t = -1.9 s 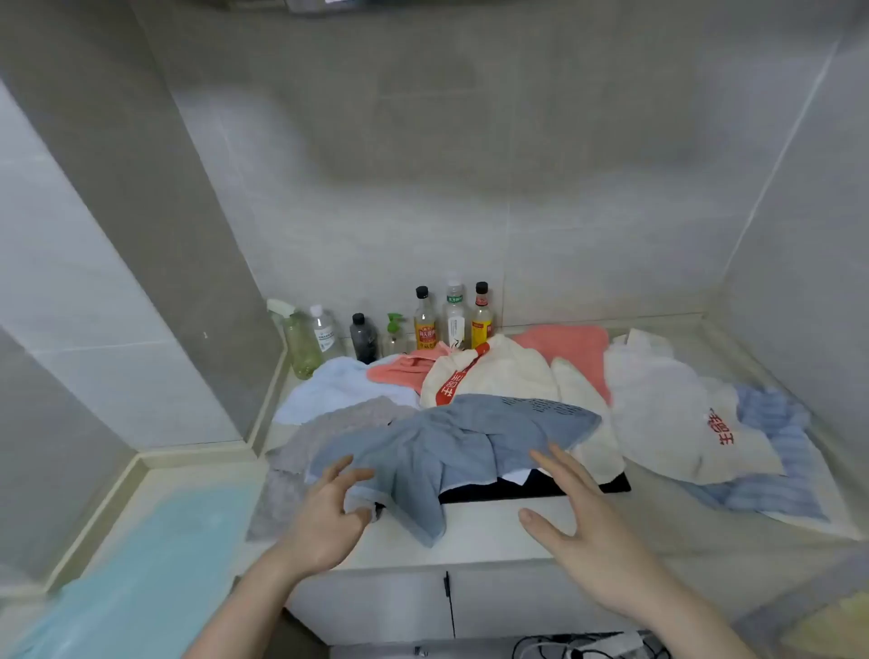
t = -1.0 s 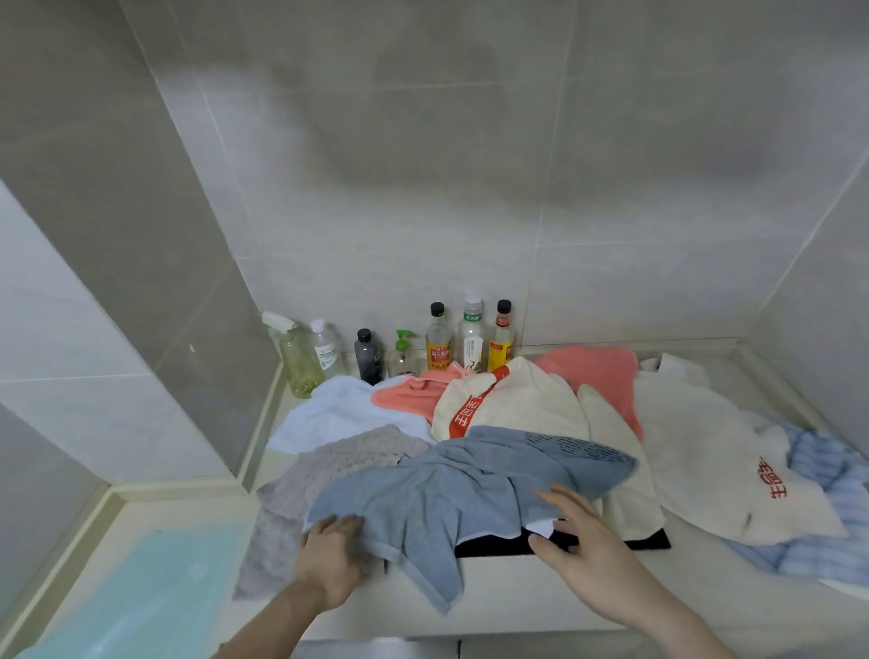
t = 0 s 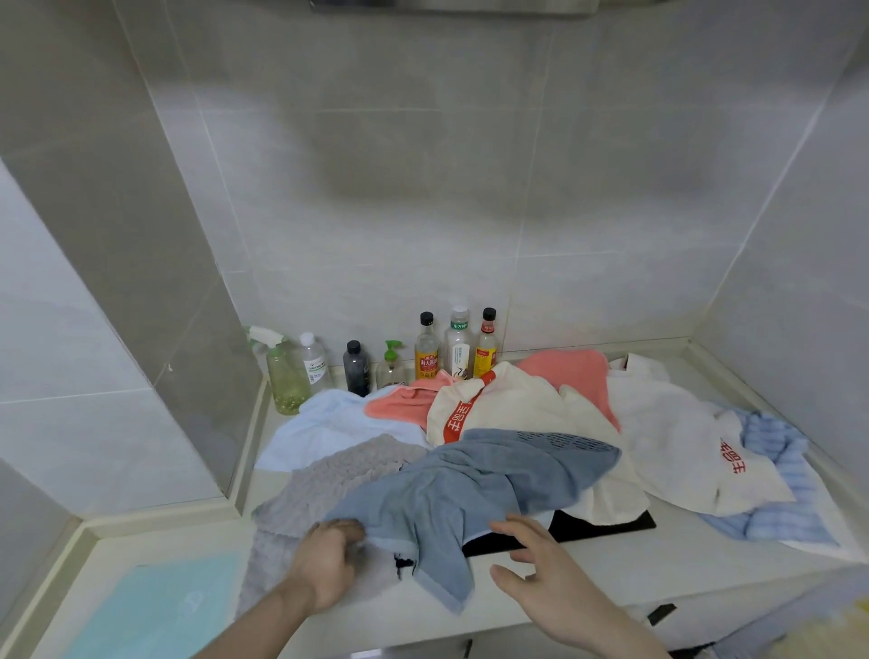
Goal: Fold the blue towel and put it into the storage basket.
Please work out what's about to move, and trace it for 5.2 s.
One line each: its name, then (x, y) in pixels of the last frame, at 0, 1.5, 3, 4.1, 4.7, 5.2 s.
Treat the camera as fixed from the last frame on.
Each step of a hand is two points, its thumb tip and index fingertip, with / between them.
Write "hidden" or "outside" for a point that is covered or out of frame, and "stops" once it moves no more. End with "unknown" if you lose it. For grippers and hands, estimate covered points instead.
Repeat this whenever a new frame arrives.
blue-gray towel with dark stripes: (459, 493) (510, 490) (504, 505) (544, 376) (574, 614) (549, 595)
left hand: (345, 557)/(364, 551) (466, 488)/(452, 495) (429, 444)/(430, 477) (511, 333)/(476, 400) outside (467, 618)/outside
right hand: (488, 564)/(487, 520) (498, 522)/(506, 530) (610, 472)/(600, 475) (758, 310)/(755, 327) (769, 649)/outside (664, 552)/(673, 572)

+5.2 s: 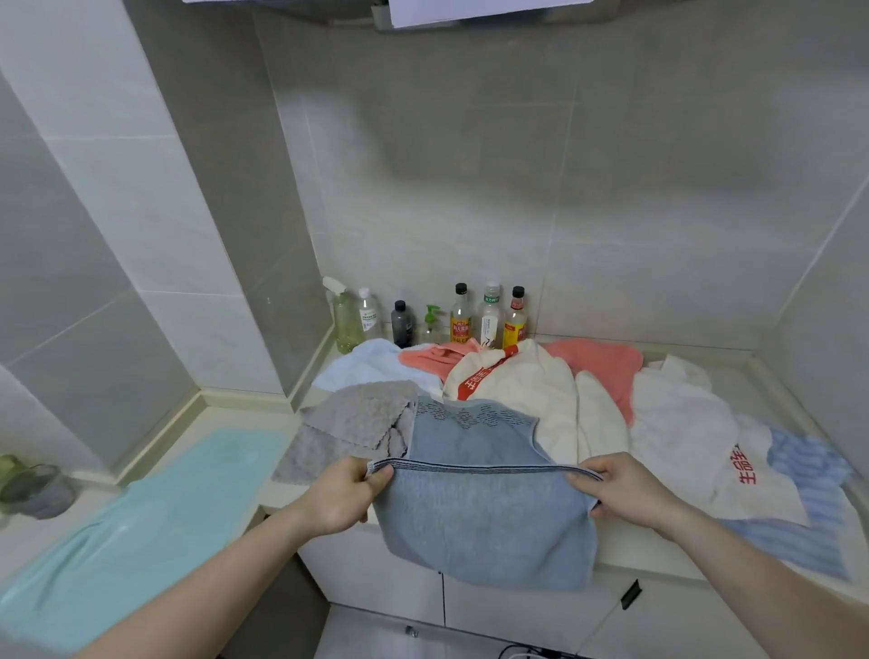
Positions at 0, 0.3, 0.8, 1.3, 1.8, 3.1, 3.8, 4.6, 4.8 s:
blue-gray towel with dark stripes: (483, 503) (474, 481) (472, 465) (478, 446) (480, 441) (483, 427) (487, 421) (493, 448) (491, 450)
left hand: (389, 465)/(361, 492) (391, 433)/(367, 450) (396, 414)/(397, 417) (411, 386)/(408, 390) (419, 382)/(420, 384) (431, 376)/(433, 380) (428, 361)/(436, 357) (425, 449)/(439, 440) (424, 463)/(437, 453)
right hand: (570, 477)/(572, 493) (549, 439)/(550, 446) (542, 423)/(537, 425) (543, 400)/(539, 399) (541, 400)/(539, 400) (540, 399)/(546, 393) (544, 370)/(542, 365) (560, 460)/(553, 451) (560, 478)/(554, 470)

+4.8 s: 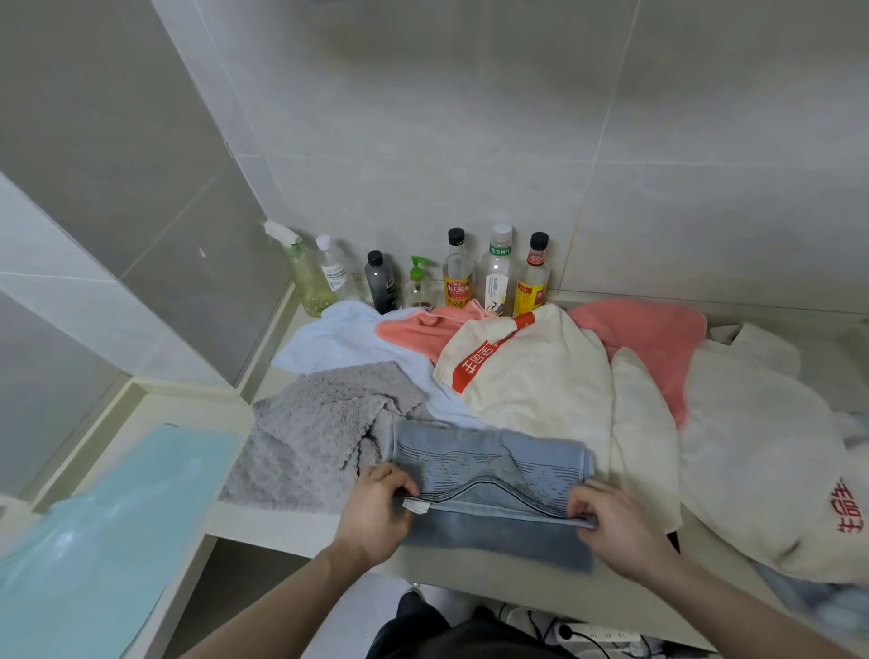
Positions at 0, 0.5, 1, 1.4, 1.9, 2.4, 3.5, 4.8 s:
blue-gray towel with dark stripes: (492, 492) (486, 492) (487, 493) (486, 493) (486, 501) (486, 502) (493, 513) (555, 495)
left hand: (398, 513)/(416, 498) (425, 541)/(439, 514) (432, 558)/(453, 505) (422, 559)/(457, 529) (418, 555)/(441, 526) (414, 543)/(406, 528) (459, 538)/(482, 486) (459, 460)/(456, 467)
right hand: (585, 531)/(578, 524) (548, 545)/(543, 519) (552, 551)/(548, 529) (570, 542)/(573, 535) (555, 569)/(558, 555) (567, 559)/(568, 556) (553, 536)/(554, 482) (632, 448)/(629, 449)

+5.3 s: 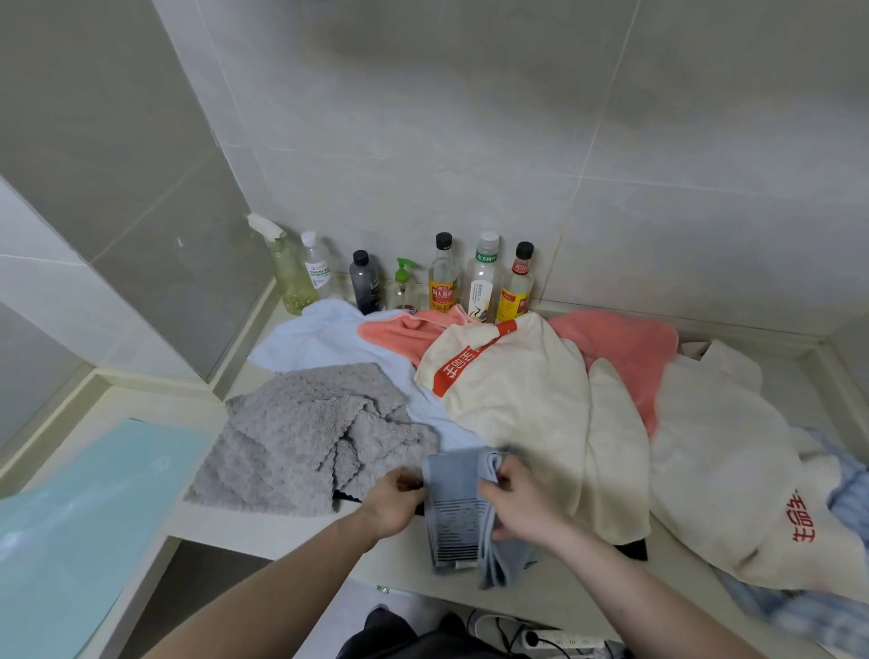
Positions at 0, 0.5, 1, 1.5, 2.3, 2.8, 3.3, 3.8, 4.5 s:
blue-gray towel with dark stripes: (472, 516) (466, 511) (477, 507) (484, 516) (482, 516) (478, 516) (484, 523) (497, 523) (488, 528)
left hand: (420, 492)/(421, 486) (437, 512)/(425, 498) (457, 462)/(449, 462) (445, 528)/(491, 482) (452, 497)/(443, 447) (449, 495)/(434, 463) (447, 508)/(450, 486) (461, 504)/(467, 489) (471, 554)/(465, 548)
right hand: (481, 479)/(481, 478) (479, 522)/(469, 506) (486, 564)/(479, 539) (500, 578)/(487, 557) (517, 586)/(495, 556) (497, 474)/(507, 456) (519, 488)/(514, 482) (538, 515)/(531, 497) (523, 551)/(526, 549)

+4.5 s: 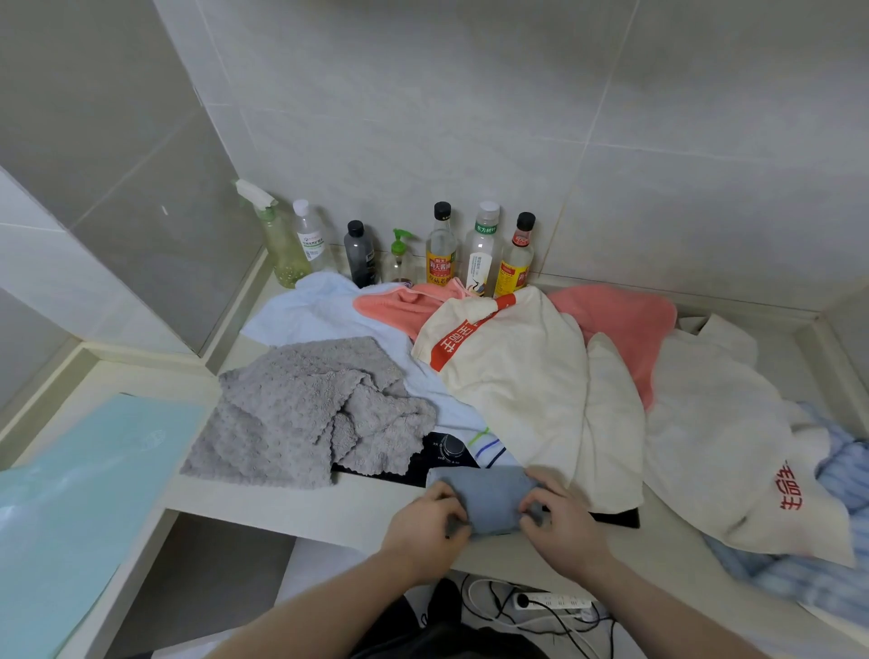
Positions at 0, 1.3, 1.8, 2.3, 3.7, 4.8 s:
blue-gray towel with dark stripes: (486, 499) (476, 505) (326, 581) outside hidden hidden
left hand: (470, 523)/(464, 518) (432, 519)/(430, 509) (312, 584)/(310, 567) outside unknown
right hand: (521, 520)/(523, 518) (515, 514)/(531, 494) (393, 554)/(420, 499) (144, 634)/(166, 565) unknown

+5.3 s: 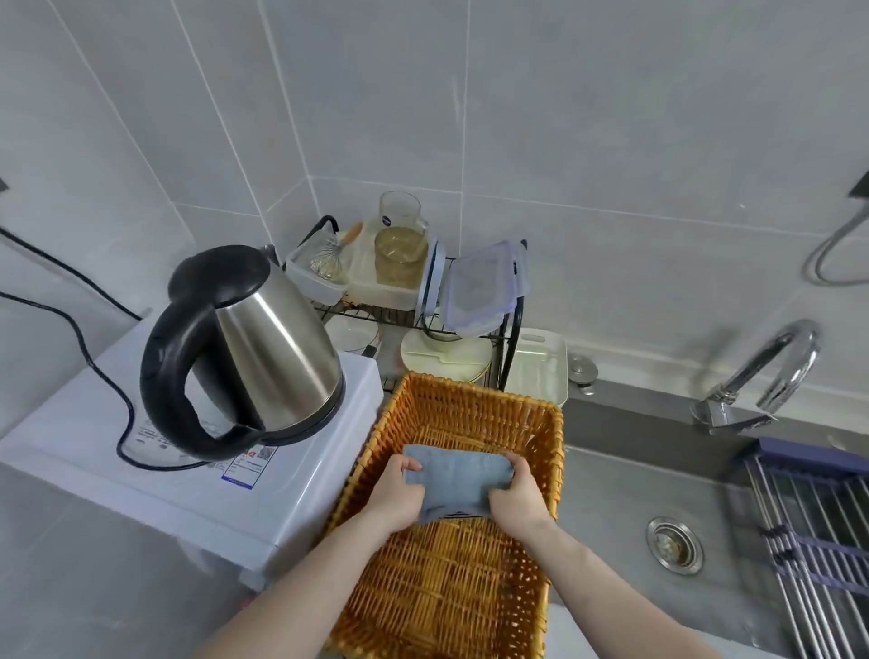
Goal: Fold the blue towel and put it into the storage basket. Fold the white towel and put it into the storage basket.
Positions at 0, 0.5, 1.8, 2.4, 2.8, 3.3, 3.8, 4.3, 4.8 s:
blue-gray towel with dark stripes: (456, 482) (459, 436) (533, 491) hidden hidden hidden hidden hidden hidden
left hand: (414, 489)/(420, 465) (431, 469)/(438, 436) (718, 642)/(741, 590) outside unknown
right hand: (496, 497)/(506, 454) (490, 484)/(489, 436) outside/(810, 622) outside unknown

